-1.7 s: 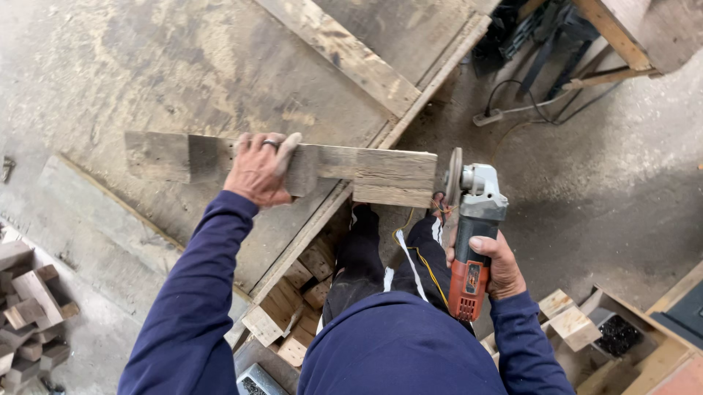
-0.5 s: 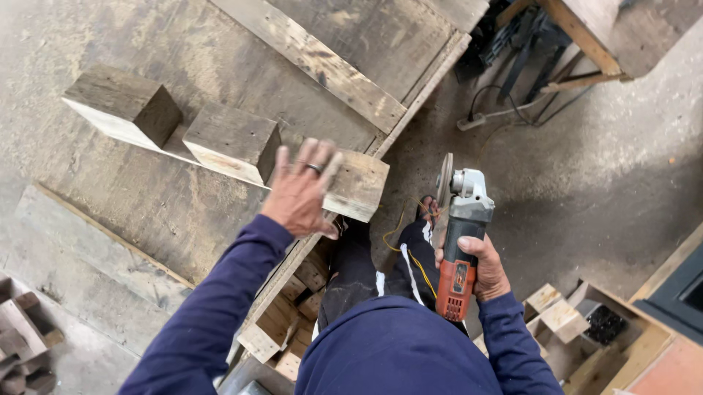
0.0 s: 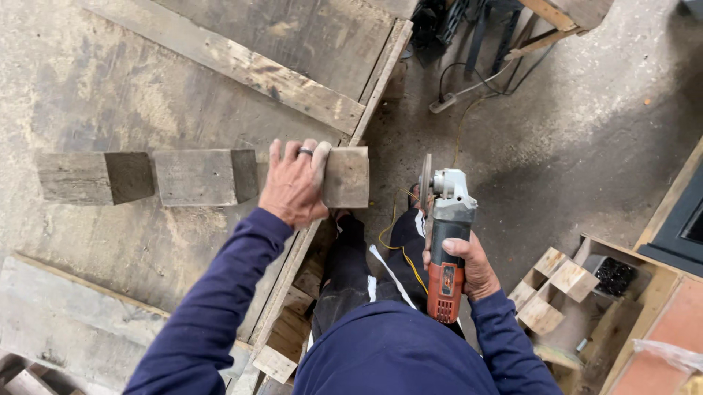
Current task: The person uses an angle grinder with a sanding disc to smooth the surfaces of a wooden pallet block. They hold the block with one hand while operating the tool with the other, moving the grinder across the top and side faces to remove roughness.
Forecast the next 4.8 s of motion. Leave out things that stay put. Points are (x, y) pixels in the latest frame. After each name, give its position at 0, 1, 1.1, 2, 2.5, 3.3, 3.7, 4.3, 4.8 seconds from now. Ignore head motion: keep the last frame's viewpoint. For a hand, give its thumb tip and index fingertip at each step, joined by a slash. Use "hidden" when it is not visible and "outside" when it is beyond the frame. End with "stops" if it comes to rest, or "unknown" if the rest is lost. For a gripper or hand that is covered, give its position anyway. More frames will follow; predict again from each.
wooden pallet plank with three blocks: (203, 178) (222, 175) (224, 174) (229, 171) (230, 172) (228, 171) (229, 173) (233, 173) (237, 173)
red and black angle grinder: (448, 239) (410, 245) (409, 245) (411, 250) (408, 249) (409, 240) (412, 245) (420, 231) (420, 227)
left hand: (331, 208)/(324, 149) (349, 148)/(339, 155) (350, 147)/(339, 154) (348, 145)/(337, 151) (348, 143)/(338, 152) (348, 147)/(339, 151) (349, 148)/(340, 153) (352, 151)/(342, 157) (350, 149)/(339, 160)
right hand: (449, 242)/(432, 235) (407, 249)/(400, 237) (404, 246)/(399, 236) (408, 258)/(398, 240) (403, 248)/(398, 237) (404, 239)/(400, 232) (408, 244)/(399, 234) (416, 231)/(408, 226) (415, 228)/(409, 222)

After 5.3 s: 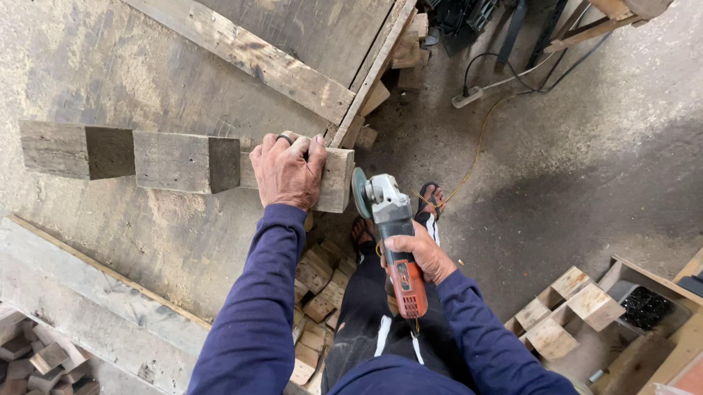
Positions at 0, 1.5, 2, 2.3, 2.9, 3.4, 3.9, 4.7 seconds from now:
red and black angle grinder: (395, 238) (388, 246) (392, 241) (394, 251) (391, 242) (393, 235) (388, 228) (389, 218)
right hand: (390, 241)/(386, 233) (382, 250)/(380, 237) (383, 250)/(384, 230) (383, 258)/(384, 234) (379, 249)/(381, 227) (382, 241)/(383, 220) (379, 241)/(378, 219) (382, 229)/(381, 210)

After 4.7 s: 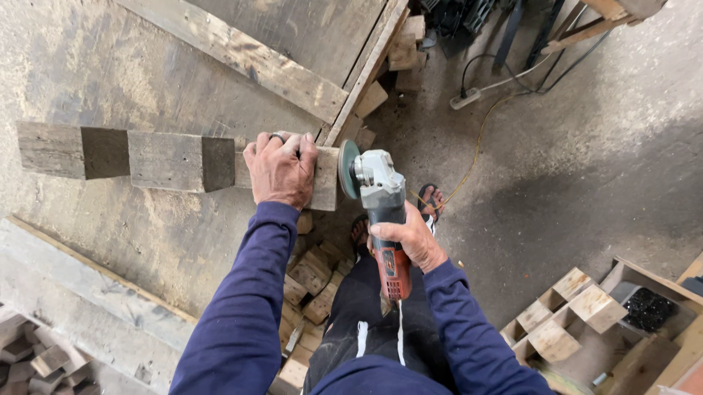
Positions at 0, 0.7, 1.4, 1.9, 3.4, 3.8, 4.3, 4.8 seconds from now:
red and black angle grinder: (383, 219) (388, 221) (389, 234) (390, 249) (384, 240) (386, 227) (383, 230) (386, 224)
right hand: (376, 230)/(376, 211) (381, 227)/(380, 213) (383, 238)/(379, 233) (384, 255)/(379, 241) (377, 252)/(372, 236) (377, 229)/(378, 216) (373, 241)/(374, 225) (376, 235)/(375, 219)

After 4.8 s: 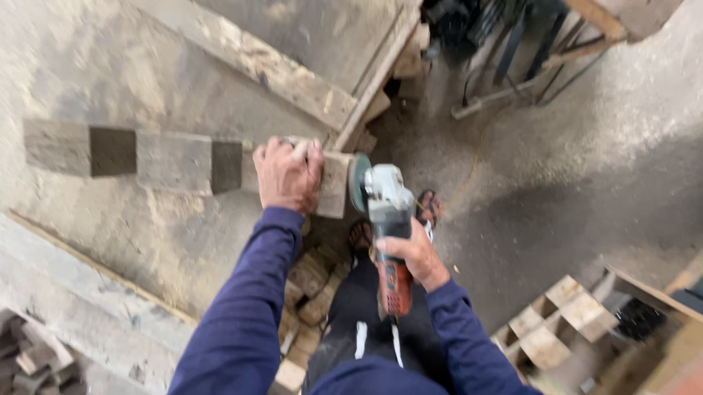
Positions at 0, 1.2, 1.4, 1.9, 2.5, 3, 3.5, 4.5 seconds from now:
red and black angle grinder: (390, 233) (389, 240) (390, 242) (387, 244) (389, 256) (390, 234) (391, 226) (384, 233)
left hand: (319, 150)/(312, 155) (315, 142)/(310, 149) (317, 142)/(311, 147) (316, 140)/(311, 147) (312, 135)/(309, 140) (316, 141)/(309, 146) (316, 137)/(312, 143) (316, 143)/(309, 151)
right hand: (381, 243)/(379, 226) (383, 241)/(379, 237) (383, 245)/(377, 236) (382, 250)/(379, 239) (382, 266)/(375, 247) (384, 243)/(377, 233) (385, 230)/(381, 222) (376, 236)/(376, 228)

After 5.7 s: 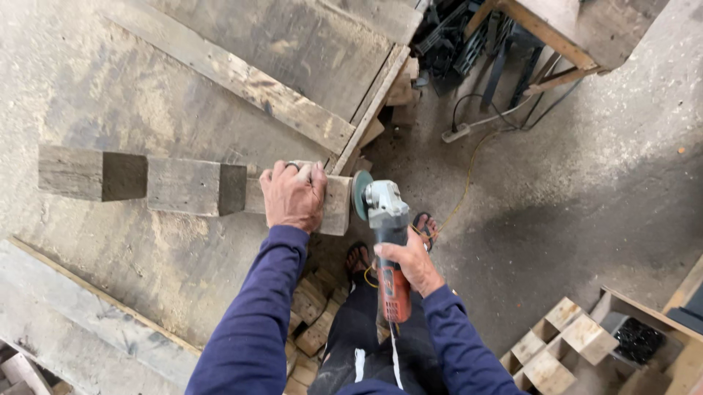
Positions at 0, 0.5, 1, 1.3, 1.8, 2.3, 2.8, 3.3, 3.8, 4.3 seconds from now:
wooden pallet plank with three blocks: (196, 187) (196, 186) (192, 179) (194, 179) (193, 178) (201, 179) (216, 194) stops
red and black angle grinder: (390, 242) (388, 257) (393, 276) (387, 278) (385, 256) (387, 275) (475, 243) (579, 219) (588, 120) (592, 83)
left hand: (320, 165)/(313, 171) (321, 165)/(316, 172) (317, 157)/(311, 164) (319, 157)/(314, 164) (319, 159)/(313, 165) (314, 154)/(310, 158) (451, 339)/(452, 289) (515, 301)/(539, 263) (563, 199)/(531, 181) (582, 134)/(551, 132)
right hand: (379, 247)/(380, 227) (380, 265)/(380, 247) (388, 282)/(383, 263) (383, 282)/(377, 271) (380, 258)/(377, 251) (382, 277)/(380, 267) (474, 241)/(453, 238) (592, 213)/(551, 212) (585, 120)/(564, 127) (578, 92)/(573, 98)

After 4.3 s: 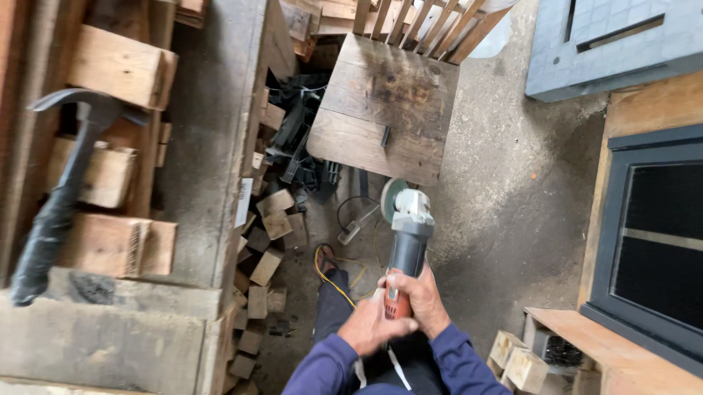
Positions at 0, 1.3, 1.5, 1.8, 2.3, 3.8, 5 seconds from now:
red and black angle grinder: (406, 247) (407, 71) (405, 68) (406, 68) (407, 67) (408, 133) outside
left hand: (412, 325)/(395, 300) (432, 120)/(415, 123) (430, 121)/(415, 123) (431, 120)/(414, 123) (433, 118)/(415, 125) (410, 214)/(395, 211) outside
right hand: (394, 277)/(398, 263) (414, 140)/(420, 121) (412, 141)/(418, 124) (411, 139)/(417, 123) (414, 138)/(418, 122) (420, 151)/(423, 145) outside

